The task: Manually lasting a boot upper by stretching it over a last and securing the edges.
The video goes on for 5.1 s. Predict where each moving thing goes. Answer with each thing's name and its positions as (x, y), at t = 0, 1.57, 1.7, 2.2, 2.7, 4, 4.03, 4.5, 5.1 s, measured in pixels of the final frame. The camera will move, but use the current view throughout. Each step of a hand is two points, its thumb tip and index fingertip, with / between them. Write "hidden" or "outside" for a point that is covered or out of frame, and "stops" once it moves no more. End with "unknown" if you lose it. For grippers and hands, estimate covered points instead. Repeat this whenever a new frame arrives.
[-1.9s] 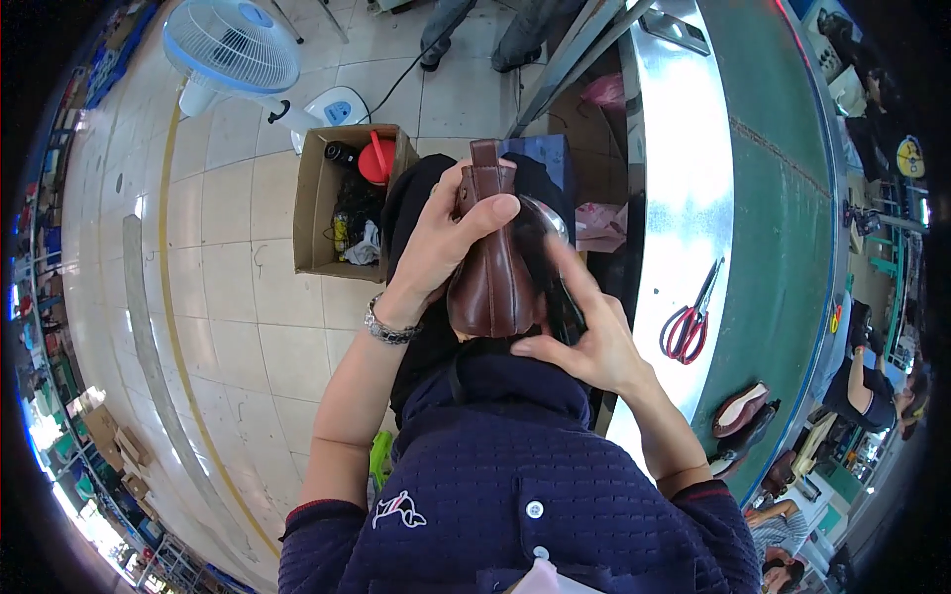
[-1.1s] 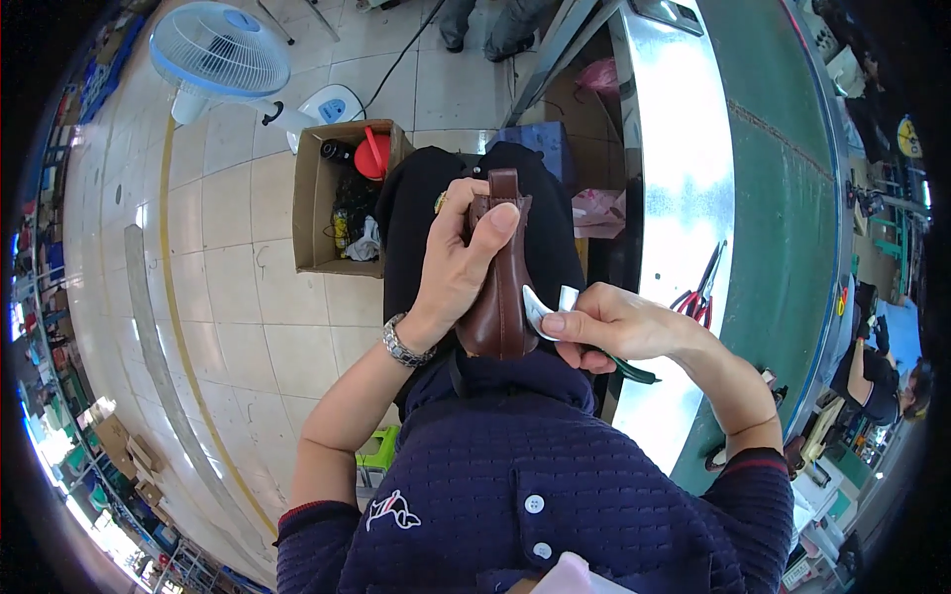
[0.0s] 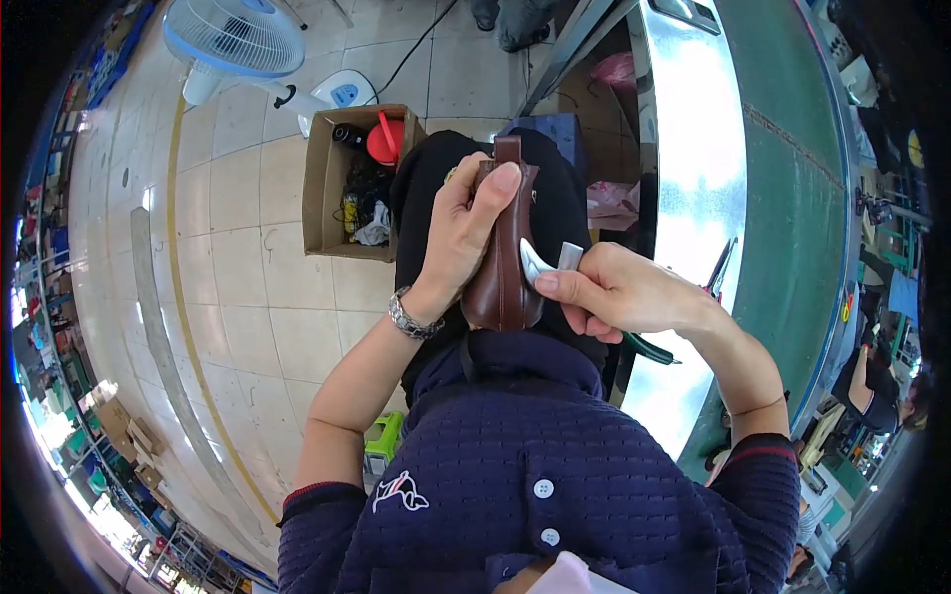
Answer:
brown leather boot upper on a last: (502, 245) (452, 191) (421, 212) (475, 234) (493, 236) stops
green-handled lasting pliers: (591, 303) (690, 227) (686, 224) stops
red-handled scissors: (715, 285) (715, 285) (715, 285) (709, 306) (680, 299) (691, 271) (699, 269) (704, 306) (722, 306)
thin black band: hidden (418, 250) (369, 211) (480, 160) (503, 173) (510, 170) (505, 169) (335, 186) hidden
left hand: (507, 169)/(512, 190) (437, 269)/(425, 201) (381, 222)/(392, 204) (490, 174)/(493, 181) (488, 173)/(459, 161) (502, 173)/(496, 162) (496, 174)/(490, 163) (289, 188)/(306, 174) (295, 184)/(267, 180)
right hand: (534, 273)/(597, 332) (674, 223)/(691, 202) (682, 228)/(702, 208) (683, 327)/(701, 325) (690, 338)/(652, 300) (675, 273)/(667, 276) (683, 277)/(679, 278) (707, 312)/(721, 311) (684, 206)/(716, 207)

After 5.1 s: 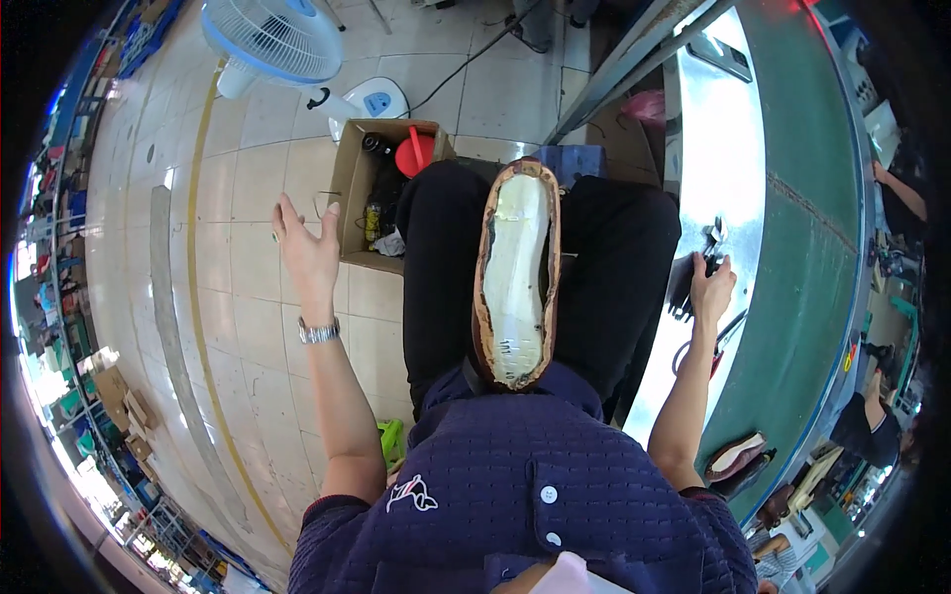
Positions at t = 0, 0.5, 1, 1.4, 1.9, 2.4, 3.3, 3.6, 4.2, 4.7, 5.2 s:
brown leather boot upper on a last: (517, 276) (512, 276) (515, 278) (515, 273) (590, 240) (614, 193) (613, 196) (600, 198) (604, 204) (599, 200) (597, 200)
green-handled lasting pliers: (703, 267) (636, 288) (560, 302) (548, 286) (728, 274) (686, 253) (697, 246) (684, 238) (674, 245) (728, 186) (687, 212)
left hand: (326, 200)/(298, 191) (475, 265)/(468, 220) (480, 263)/(465, 224) (526, 326)/(486, 274) (639, 235)/(641, 207) (644, 148)/(618, 146) (638, 214)/(623, 165) (612, 239)/(625, 145) (614, 242)/(636, 176) (622, 238)/(633, 183) (618, 233)/(630, 181)
right hand: (699, 254)/(730, 256) (630, 307)/(627, 247) (543, 314)/(532, 275) (565, 310)/(529, 243) (703, 293)/(719, 236) (674, 255)/(673, 216) (680, 243)/(679, 197) (671, 243)/(663, 190) (657, 261)/(671, 211) (689, 210)/(705, 149) (674, 219)/(686, 161)

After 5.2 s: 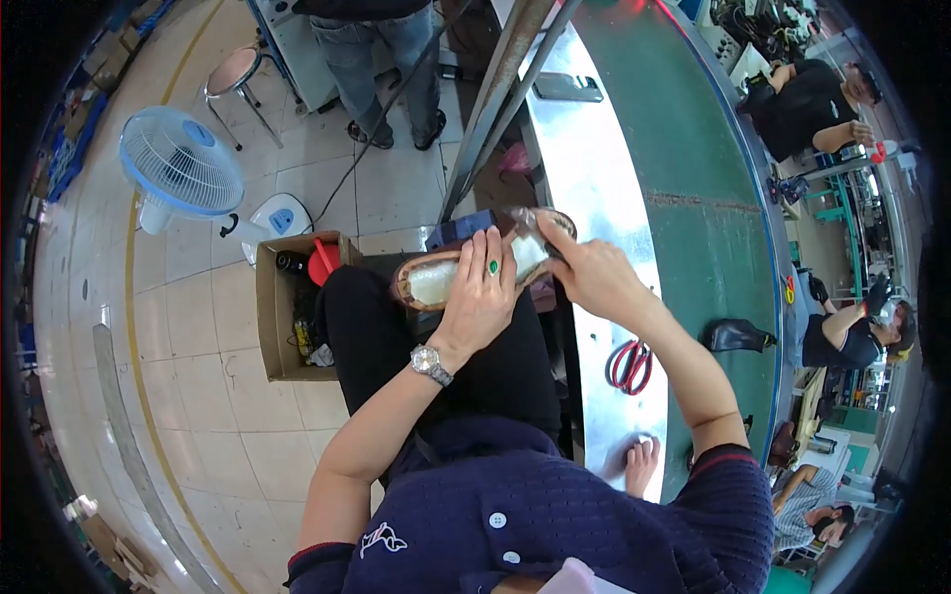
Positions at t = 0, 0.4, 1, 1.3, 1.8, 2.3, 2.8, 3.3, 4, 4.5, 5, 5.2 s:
green-handled lasting pliers: (556, 247) (547, 244) (522, 305) (516, 309) (540, 244) (521, 260) (505, 261) (485, 258) (457, 266) (562, 290) (616, 207) (582, 252)
left hand: (511, 285)/(505, 237) (517, 284)/(505, 241) (457, 251)/(466, 215) (471, 279)/(466, 221) (469, 292)/(468, 240) (469, 291)/(466, 248) (435, 312)/(443, 248) (430, 307)/(434, 252) (435, 311)/(401, 235) (515, 306)/(505, 214) (521, 290)/(528, 223) (524, 299)/(532, 244)
right hand: (552, 256)/(547, 203) (549, 262)/(540, 202) (516, 311)/(498, 278) (503, 316)/(497, 277) (533, 277)/(532, 215) (526, 277)/(515, 215) (504, 285)/(507, 220) (495, 287)/(489, 215) (470, 301)/(458, 216) (550, 292)/(551, 254) (586, 230)/(604, 182) (576, 259)/(581, 203)

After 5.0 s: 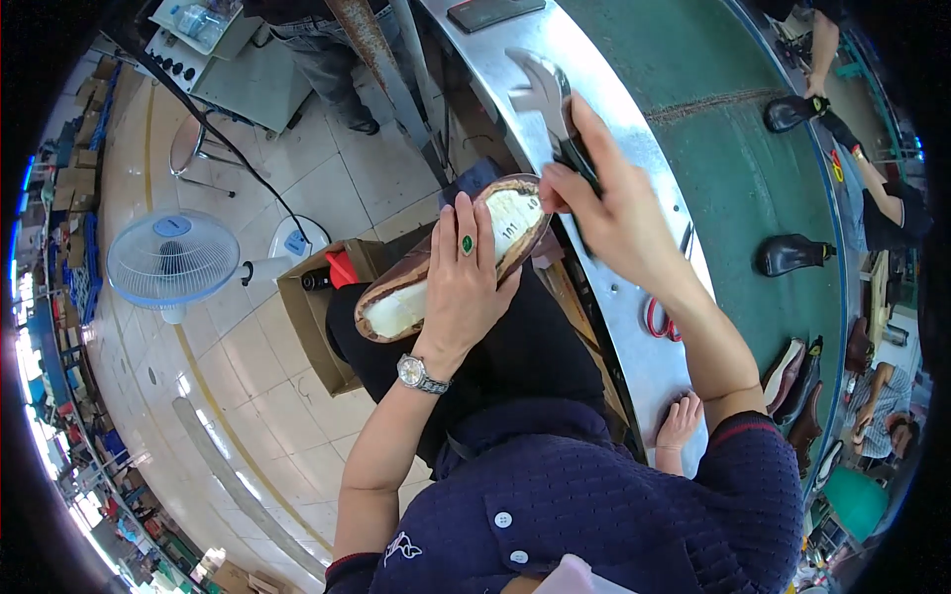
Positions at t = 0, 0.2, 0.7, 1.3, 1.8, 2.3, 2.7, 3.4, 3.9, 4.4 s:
brown leather boot upper on a last: (453, 260) (454, 267) (459, 291) (403, 372) (430, 363) (432, 362) (427, 367) (427, 373) (427, 369) (430, 365)
green-handled lasting pliers: (572, 148) (551, 216) (554, 248) (469, 378) (463, 379) (458, 372) (393, 316) (401, 344) (424, 351) (416, 370)
left hand: (506, 271)/(479, 201) (513, 280)/(492, 224) (528, 320)/(503, 301) (386, 383)/(382, 394) (426, 389)/(397, 362) (393, 346)/(406, 300) (393, 350)/(402, 300) (402, 367)/(406, 309) (408, 380)/(414, 327) (405, 383)/(408, 341)
right hand: (540, 194)/(546, 120) (547, 227)/(530, 155) (552, 290)/(535, 223) (484, 400)/(440, 354) (486, 390)/(421, 368) (488, 382)/(419, 368) (419, 313)/(343, 306) (429, 349)/(356, 335) (458, 356)/(391, 348) (449, 373)/(382, 368)

